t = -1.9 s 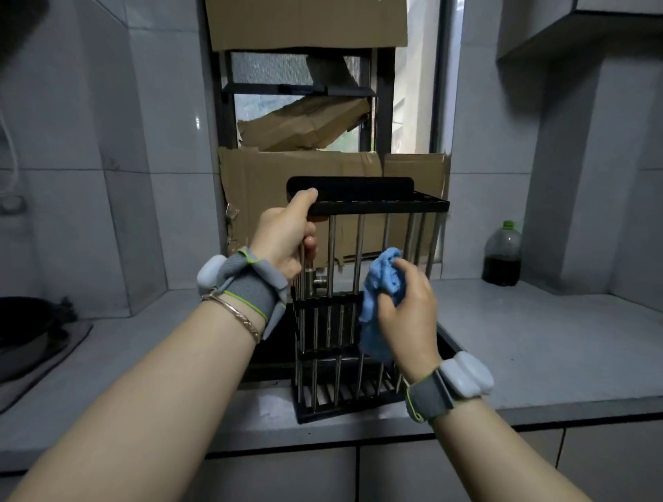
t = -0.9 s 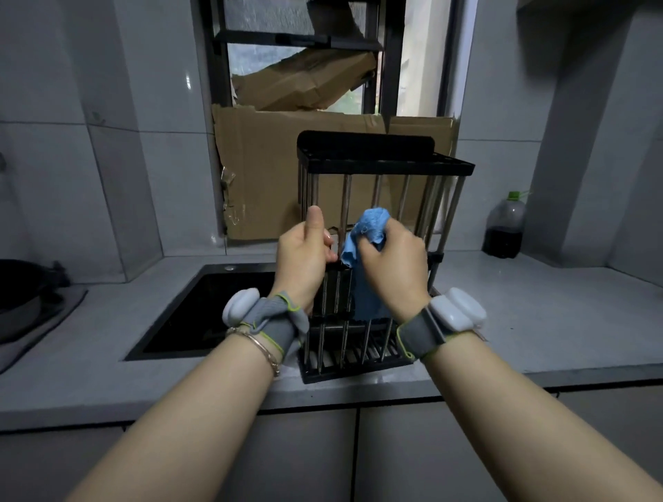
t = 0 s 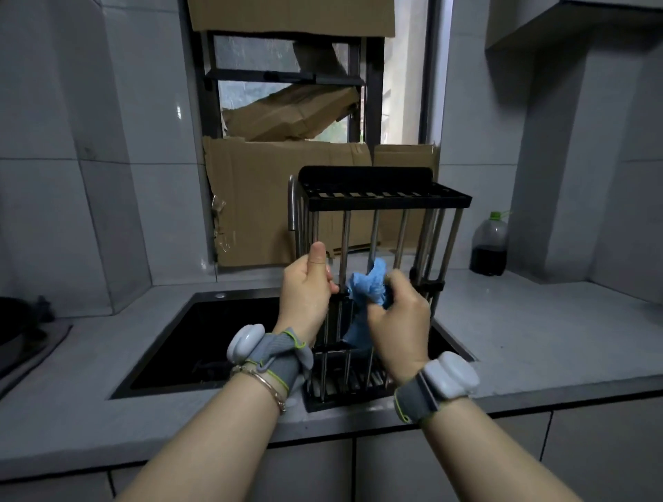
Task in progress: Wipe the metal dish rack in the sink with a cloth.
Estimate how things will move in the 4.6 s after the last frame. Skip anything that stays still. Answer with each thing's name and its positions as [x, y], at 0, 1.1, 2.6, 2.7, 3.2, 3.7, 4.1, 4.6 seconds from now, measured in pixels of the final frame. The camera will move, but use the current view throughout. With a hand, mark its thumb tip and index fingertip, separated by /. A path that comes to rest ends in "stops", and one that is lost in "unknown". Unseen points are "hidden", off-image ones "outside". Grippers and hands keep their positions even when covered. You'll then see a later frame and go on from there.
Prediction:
black metal dish rack: [373, 285] [366, 285] [354, 295] [358, 304] [357, 293] [349, 289] [355, 290] [356, 289]
blue cloth: [365, 298] [357, 248] [388, 238] [398, 229] [401, 264] [367, 291] [397, 230] [390, 275]
left hand: [311, 239]/[326, 275] [333, 243]/[339, 281] [338, 310]/[306, 276] [363, 340]/[339, 308] [351, 308]/[367, 321] [362, 322]/[372, 332] [376, 320]/[387, 331] [383, 315]/[391, 329]
right hand: [375, 299]/[374, 289] [347, 242]/[355, 251] [378, 231]/[376, 236] [388, 222]/[387, 227] [397, 270]/[418, 217] [375, 292]/[365, 278] [405, 226]/[410, 211] [401, 279]/[398, 269]

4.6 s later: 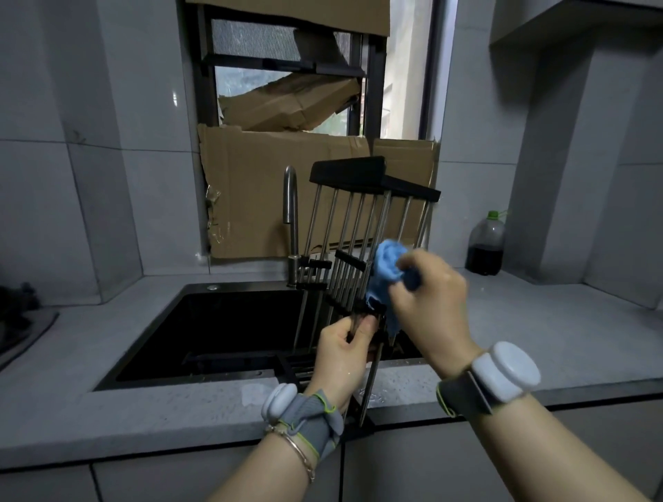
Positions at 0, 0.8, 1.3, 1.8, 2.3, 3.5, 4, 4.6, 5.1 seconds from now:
black metal dish rack: [350, 285] [345, 277] [351, 283] [342, 282] [350, 287] [364, 302] [324, 290] [297, 268] [299, 256]
blue cloth: [385, 271] [359, 289] [395, 311] [386, 312] [396, 305] [427, 321] [362, 389] [351, 338] [337, 303]
left hand: [377, 313]/[384, 327] [366, 315]/[384, 314] [375, 317]/[388, 326] [354, 295]/[377, 302] [360, 300]/[390, 307] [363, 291]/[386, 304] [308, 269]/[330, 281] [276, 234]/[299, 249] [302, 245]/[319, 261]
right hand: [397, 276]/[394, 265] [371, 293]/[368, 284] [386, 316]/[399, 300] [378, 291]/[380, 296] [391, 289]/[391, 291] [425, 282]/[436, 269] [363, 368]/[349, 381] [342, 347]/[355, 349] [341, 312]/[339, 294]

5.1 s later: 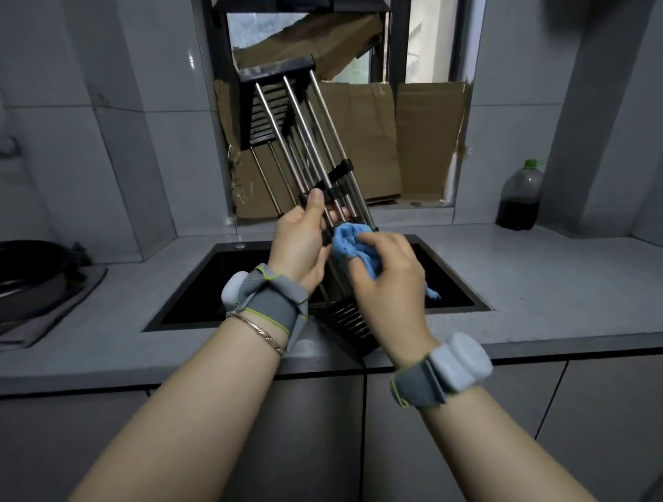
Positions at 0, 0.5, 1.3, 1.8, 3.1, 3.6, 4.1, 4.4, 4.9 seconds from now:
black metal dish rack: [316, 202] [315, 208] [320, 209] [317, 207] [317, 210] [322, 208] [320, 207] [321, 213] [347, 231]
blue cloth: [354, 246] [363, 302] [370, 274] [369, 265] [355, 276] [376, 331] [375, 328] [415, 320] [338, 341]
left hand: [319, 190]/[336, 205] [315, 198]/[328, 220] [319, 195]/[335, 222] [313, 203]/[338, 221] [315, 205]/[330, 227] [314, 199]/[329, 221] [313, 197]/[326, 220] [307, 203]/[322, 213] [303, 210]/[310, 219]
right hand: [358, 254]/[357, 238] [368, 308]/[369, 304] [368, 273]/[376, 274] [370, 259]/[373, 261] [353, 278]/[361, 283] [379, 341]/[390, 339] [379, 327]/[388, 335] [413, 276]/[407, 286] [328, 296]/[331, 298]

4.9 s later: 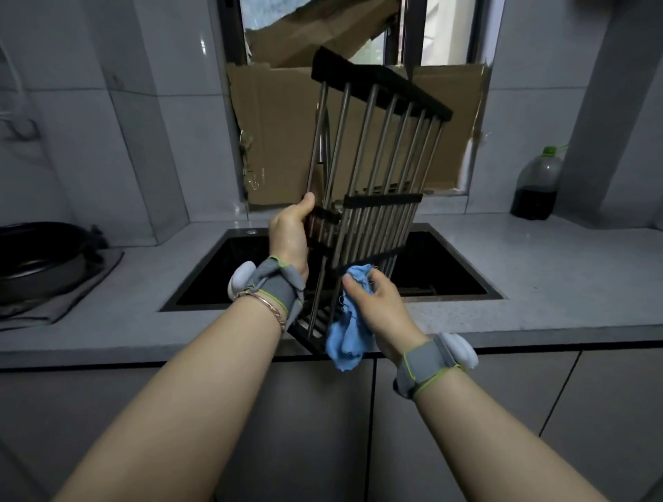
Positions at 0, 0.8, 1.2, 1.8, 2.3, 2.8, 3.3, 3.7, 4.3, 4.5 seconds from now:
black metal dish rack: [360, 212] [367, 216] [367, 211] [367, 209] [368, 209] [374, 208] [376, 213] [378, 214] stops
blue cloth: [350, 321] [382, 320] [339, 267] [308, 277] [317, 274] [317, 312] [317, 308] [326, 298] [333, 301] [342, 315]
left hand: [317, 190]/[323, 200] [320, 240]/[297, 226] [310, 195]/[315, 215] [316, 215]/[317, 232] [317, 217]/[317, 233] [316, 215]/[323, 226] [310, 220]/[320, 220] [312, 219]/[320, 220] [319, 216]/[328, 220] [318, 215]/[327, 217]
right hand: [341, 277]/[343, 279] [363, 274]/[375, 266] [341, 239]/[352, 241] [310, 251]/[313, 236] [329, 246]/[325, 241] [329, 271]/[331, 272] [325, 275]/[328, 282] [348, 240]/[347, 235] [345, 245]/[348, 245] [352, 274]/[351, 272]

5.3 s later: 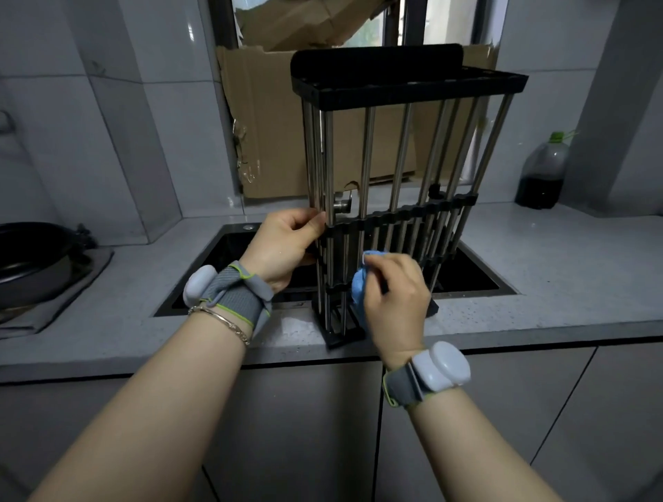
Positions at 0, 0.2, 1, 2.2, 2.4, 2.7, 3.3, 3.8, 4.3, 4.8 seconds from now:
black metal dish rack: [394, 205] [401, 204] [393, 207] [404, 208] [408, 205] [409, 207] [406, 207] [408, 210] [406, 205] [385, 196]
blue cloth: [362, 284] [374, 263] [358, 304] [376, 308] [381, 308] [395, 289] [395, 290] [441, 289] [416, 284] [453, 236]
left hand: [326, 214]/[338, 219] [332, 215]/[344, 220] [325, 214]/[337, 218] [336, 209]/[350, 213] [338, 208]/[351, 210] [337, 209]/[353, 210] [338, 212]/[352, 214] [325, 210]/[341, 209] [366, 215]/[363, 211] [325, 162]/[335, 191]
right hand: [376, 262]/[369, 255] [381, 231]/[389, 225] [369, 268]/[368, 268] [391, 258]/[392, 263] [401, 264]/[400, 265] [409, 235]/[410, 236] [408, 242]/[408, 246] [475, 234]/[486, 236] [411, 281]/[426, 254] [463, 217]/[462, 191]

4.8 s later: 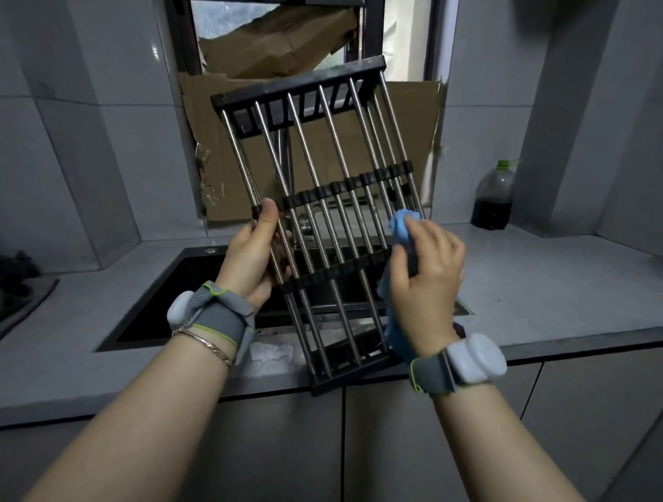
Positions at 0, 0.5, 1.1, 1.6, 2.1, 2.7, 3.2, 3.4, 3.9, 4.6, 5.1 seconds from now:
black metal dish rack: [331, 226] [351, 239] [354, 227] [363, 228] [360, 225] [363, 227] [364, 227] [362, 228] [360, 226] stops
blue cloth: [397, 264] [439, 305] [396, 286] [388, 305] [393, 336] [404, 331] [366, 321] [369, 340] [374, 341] [385, 345] [350, 351]
left hand: [270, 194]/[284, 221] [289, 193]/[300, 218] [305, 188]/[309, 212] [322, 197]/[309, 225] [319, 193]/[307, 223] [325, 197]/[307, 227] [332, 190]/[310, 213] [331, 190]/[320, 218] [333, 201]/[320, 227] [331, 203]/[316, 227] [330, 204]/[315, 230]
right hand: [403, 246]/[404, 221] [465, 268]/[462, 246] [379, 314]/[391, 287] [390, 265]/[399, 284] [389, 301]/[399, 313] [403, 306]/[408, 305] [372, 287]/[378, 300] [373, 312]/[384, 332] [381, 310]/[385, 327] [394, 332]/[386, 327] [355, 332]/[355, 323]

